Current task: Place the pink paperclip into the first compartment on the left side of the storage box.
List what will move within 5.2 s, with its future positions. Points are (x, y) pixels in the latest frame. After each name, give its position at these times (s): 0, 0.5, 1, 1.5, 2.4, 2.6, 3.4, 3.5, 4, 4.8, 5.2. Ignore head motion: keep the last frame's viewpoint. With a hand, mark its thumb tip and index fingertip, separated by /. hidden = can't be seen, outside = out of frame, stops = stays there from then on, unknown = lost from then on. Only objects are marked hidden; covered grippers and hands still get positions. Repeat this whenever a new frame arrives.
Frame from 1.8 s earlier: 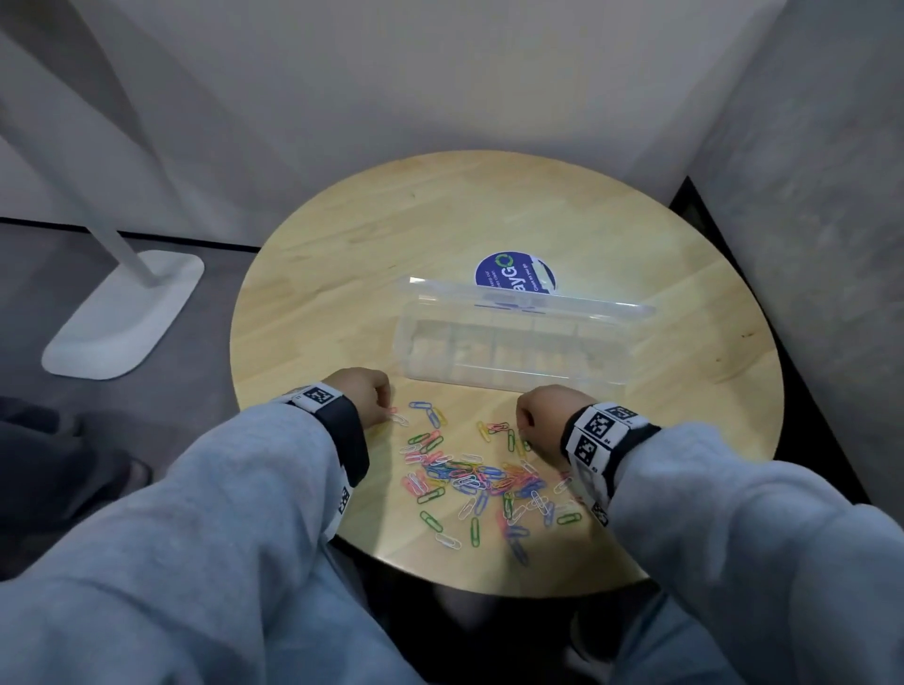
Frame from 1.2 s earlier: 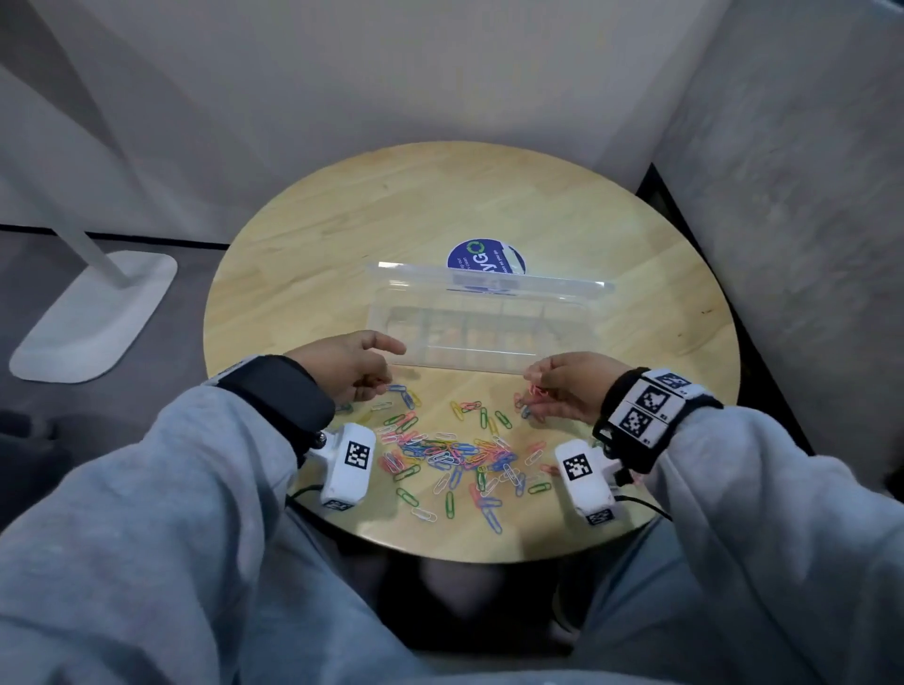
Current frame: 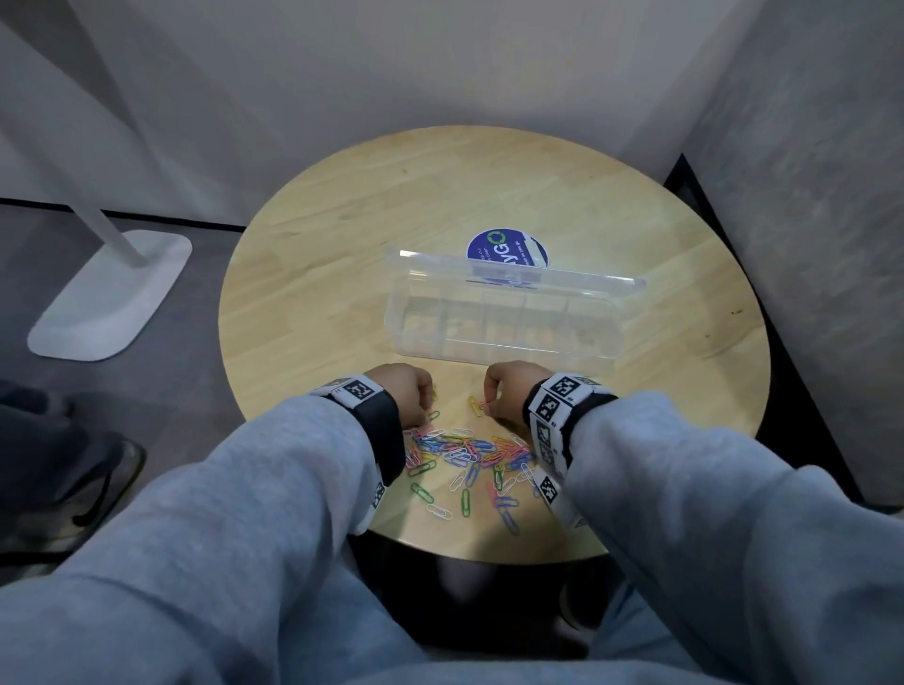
left hand: (422, 416)/(427, 406) (429, 409)/(421, 409) (360, 407)/(371, 416) (391, 424)/(398, 423) (394, 424)/(403, 425) (394, 427)/(397, 431) (390, 402)/(400, 410) (401, 423)/(401, 427) (416, 457)/(417, 448) (414, 403)/(407, 407) (405, 403)/(434, 402)
right hand: (488, 404)/(492, 396) (496, 408)/(510, 401) (483, 415)/(482, 417) (442, 438)/(426, 429) (437, 414)/(436, 407) (438, 418)/(452, 418) (512, 414)/(494, 413) (503, 423)/(488, 421) (475, 453)/(479, 450) (480, 443)/(480, 437) (495, 425)/(496, 419)

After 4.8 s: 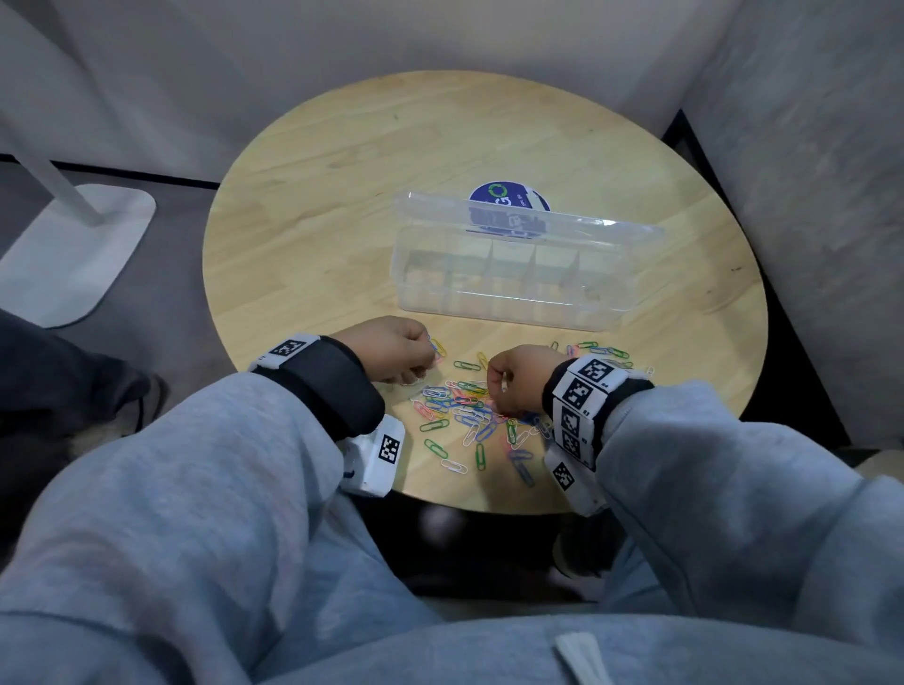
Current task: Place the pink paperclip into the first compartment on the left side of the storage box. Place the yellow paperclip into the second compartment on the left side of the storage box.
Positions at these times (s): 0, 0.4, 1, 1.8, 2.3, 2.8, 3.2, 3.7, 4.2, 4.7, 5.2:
bunch of pink paperclips: hidden hidden hidden hidden hidden (535, 382) (499, 290) (421, 275) stops
left hand: (425, 358)/(421, 361) (416, 358)/(448, 356) (429, 409)/(427, 399) (425, 394)/(431, 386) (431, 400)/(434, 396) (446, 387)/(436, 379) (405, 287)/(396, 293) (423, 228)/(429, 228) (408, 300)/(422, 296) (439, 345)/(435, 340) (431, 354)/(445, 347)
right hand: (494, 398)/(493, 392) (509, 380)/(513, 373) (520, 415)/(507, 404) (527, 389)/(517, 393) (512, 400)/(508, 399) (525, 369)/(531, 362) (506, 287)/(485, 280) (488, 252)/(459, 240) (516, 350)/(497, 350) (488, 355)/(490, 356) (520, 367)/(505, 357)

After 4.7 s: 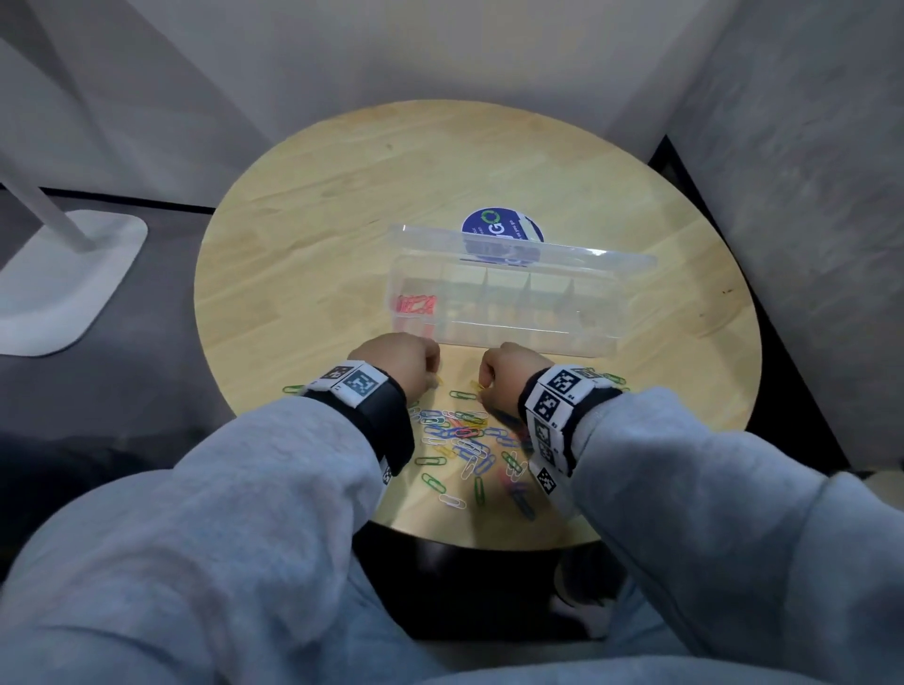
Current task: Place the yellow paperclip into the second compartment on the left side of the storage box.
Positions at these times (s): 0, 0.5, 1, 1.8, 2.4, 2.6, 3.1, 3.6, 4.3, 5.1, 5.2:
bunch of yellow paperclips: hidden (504, 380) hidden hidden (501, 398) (508, 399) (527, 401) (522, 394) hidden hidden (507, 333)
small bunch of yellow paperclips: hidden hidden hidden hidden hidden hidden hidden (361, 297) hidden hidden (356, 341)
left hand: (435, 374)/(431, 369) (427, 384)/(441, 377) (425, 387)/(433, 390) (429, 382)/(439, 390) (441, 453)/(451, 447) (450, 447)/(449, 443) (450, 438)/(453, 431) (359, 307)/(347, 299) (307, 362)/(314, 367) (364, 342)/(355, 345) (363, 331)/(354, 329)
right hand: (485, 384)/(487, 384) (517, 395)/(502, 386) (496, 418)/(482, 413) (484, 423)/(483, 412) (513, 407)/(518, 406) (524, 402)/(531, 396) (530, 395)/(514, 396) (504, 375)/(508, 382) (394, 392)/(376, 383) (464, 355)/(463, 344) (484, 325)/(470, 315)

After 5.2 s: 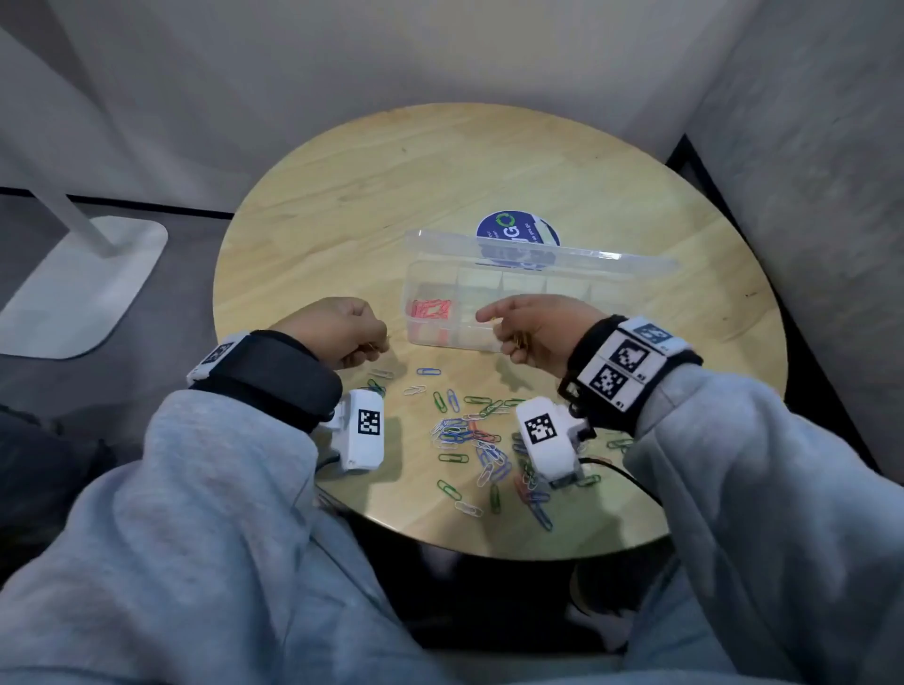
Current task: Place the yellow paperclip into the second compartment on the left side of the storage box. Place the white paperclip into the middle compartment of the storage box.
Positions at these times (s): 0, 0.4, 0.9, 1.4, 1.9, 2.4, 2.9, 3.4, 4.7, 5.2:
bunch of yellow paperclips: (523, 339) (505, 298) (472, 312) stops
small bunch of yellow paperclips: (371, 347) (407, 323) (437, 317) (466, 311) stops
left hand: (379, 338)/(370, 336) (396, 325)/(410, 313) (477, 295)/(489, 293) (382, 345)/(390, 329) (367, 371)/(383, 370) (354, 373)/(351, 377) (319, 391)/(322, 399) (349, 421)/(358, 412) (382, 404)/(370, 406) (353, 403)/(348, 401)
right hand: (500, 331)/(486, 322) (499, 288)/(488, 290) (555, 340)/(533, 326) (546, 416)/(529, 417) (498, 408)/(498, 400) (517, 408)/(512, 412) (424, 383)/(417, 380) (444, 393)/(436, 396) (441, 438)/(441, 422) (456, 406)/(461, 410)

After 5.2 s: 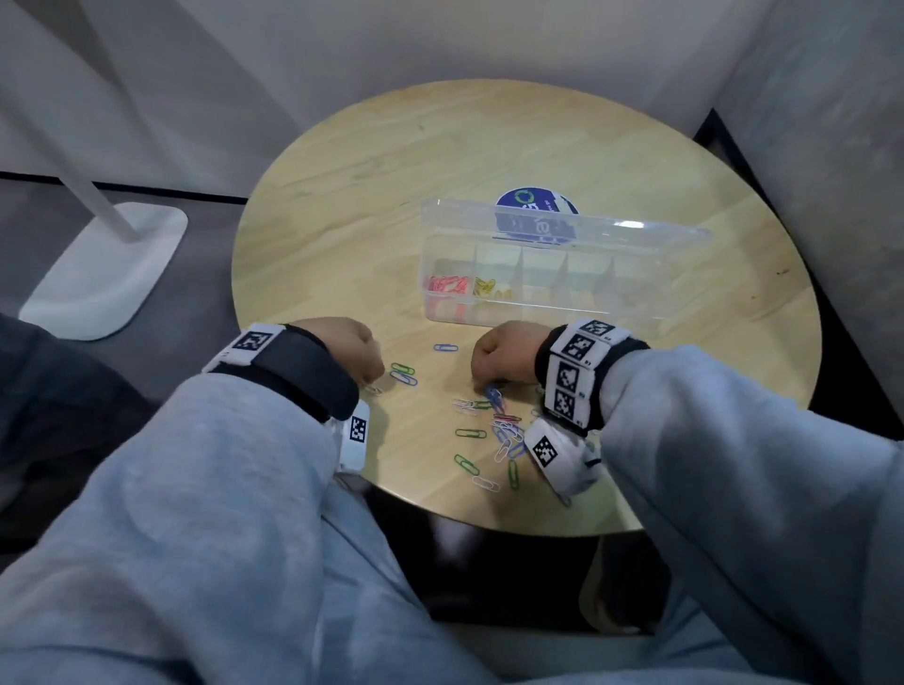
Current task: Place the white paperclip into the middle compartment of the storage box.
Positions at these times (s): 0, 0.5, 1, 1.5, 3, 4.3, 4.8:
bunch of white paperclips: hidden (518, 365) (537, 375) (556, 386) hidden hidden (536, 292)
small bunch of white paperclips: hidden hidden (453, 350) hidden (439, 343) hidden (536, 267)
left hand: (370, 376)/(365, 374) (370, 393)/(369, 394) (442, 365)/(446, 351) (459, 371)/(466, 370) (451, 343)/(451, 342) (450, 315)/(450, 304) (534, 278)/(543, 272)
right hand: (473, 381)/(479, 383) (508, 357)/(514, 357) (511, 384)/(532, 372) (546, 374)/(546, 364) (508, 388)/(502, 378) (533, 356)/(543, 346) (561, 275)/(547, 255)

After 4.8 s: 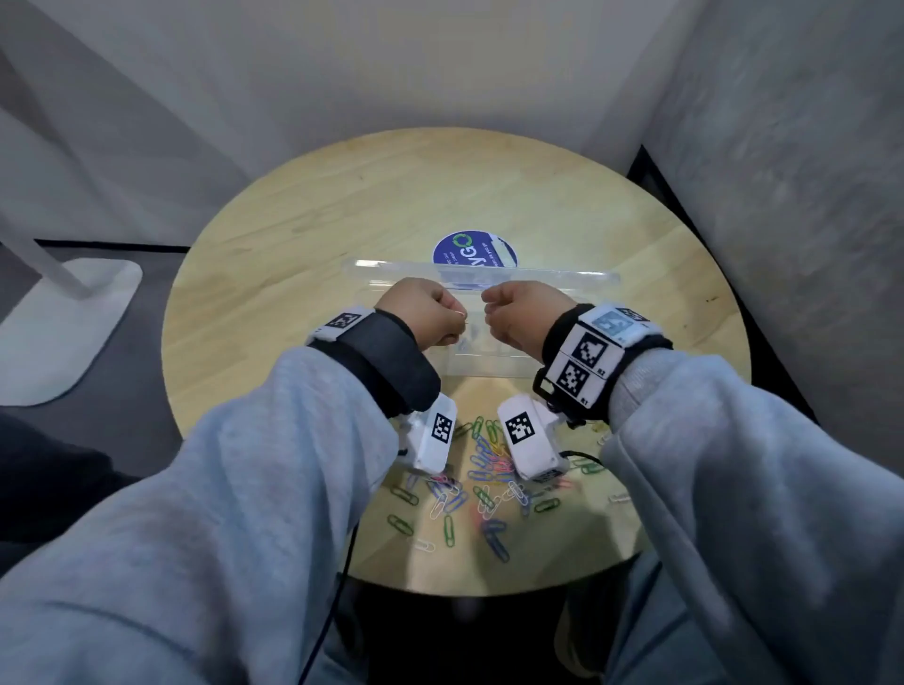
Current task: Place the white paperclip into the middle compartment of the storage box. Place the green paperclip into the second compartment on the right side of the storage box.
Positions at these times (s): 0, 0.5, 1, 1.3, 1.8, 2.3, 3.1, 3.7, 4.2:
small bunch of white paperclips: (462, 316) (463, 342) stops
green paperclip: hidden hidden (334, 430) (334, 430) (319, 390) (321, 394) (325, 399) hidden hidden
bunch of green paperclips: hidden hidden hidden hidden hidden (463, 414) (477, 422) (488, 428) hidden
left hand: (458, 328)/(463, 325) (455, 315)/(469, 301) (265, 410)/(279, 399) (322, 428)/(322, 419) (316, 405)/(299, 406) (235, 403)/(233, 409) (318, 413)/(302, 402) (409, 509)/(403, 485) (400, 522)/(401, 491)
right hand: (487, 324)/(476, 302) (525, 360)/(513, 357) (482, 423)/(467, 416) (431, 427)/(426, 407) (449, 424)/(454, 430) (460, 402)/(439, 412) (449, 450)/(444, 450) (494, 412)/(481, 419) (446, 466)/(450, 437)

